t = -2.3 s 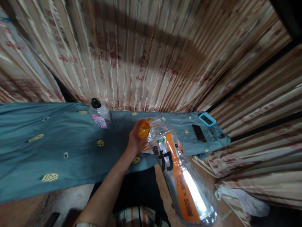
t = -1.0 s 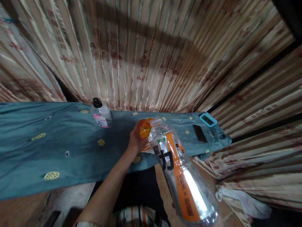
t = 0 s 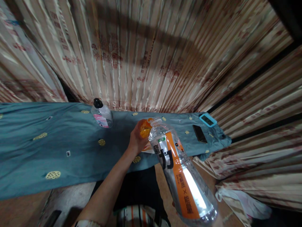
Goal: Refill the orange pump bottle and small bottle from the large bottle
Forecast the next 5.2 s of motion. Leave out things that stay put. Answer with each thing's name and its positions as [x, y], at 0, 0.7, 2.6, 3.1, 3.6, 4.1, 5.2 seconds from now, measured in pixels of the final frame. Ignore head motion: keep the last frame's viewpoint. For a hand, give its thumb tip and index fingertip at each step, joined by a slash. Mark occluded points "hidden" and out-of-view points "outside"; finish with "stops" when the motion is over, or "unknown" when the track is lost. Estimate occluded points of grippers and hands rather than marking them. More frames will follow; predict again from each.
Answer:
large clear bottle with orange label: [181, 172] [180, 173] [174, 175] [174, 176] [175, 175] [176, 174] hidden
right hand: [196, 197]/[193, 179] [194, 197]/[191, 181] outside/[182, 178] outside/[182, 178] [184, 221]/[187, 179] [186, 223]/[188, 179] unknown

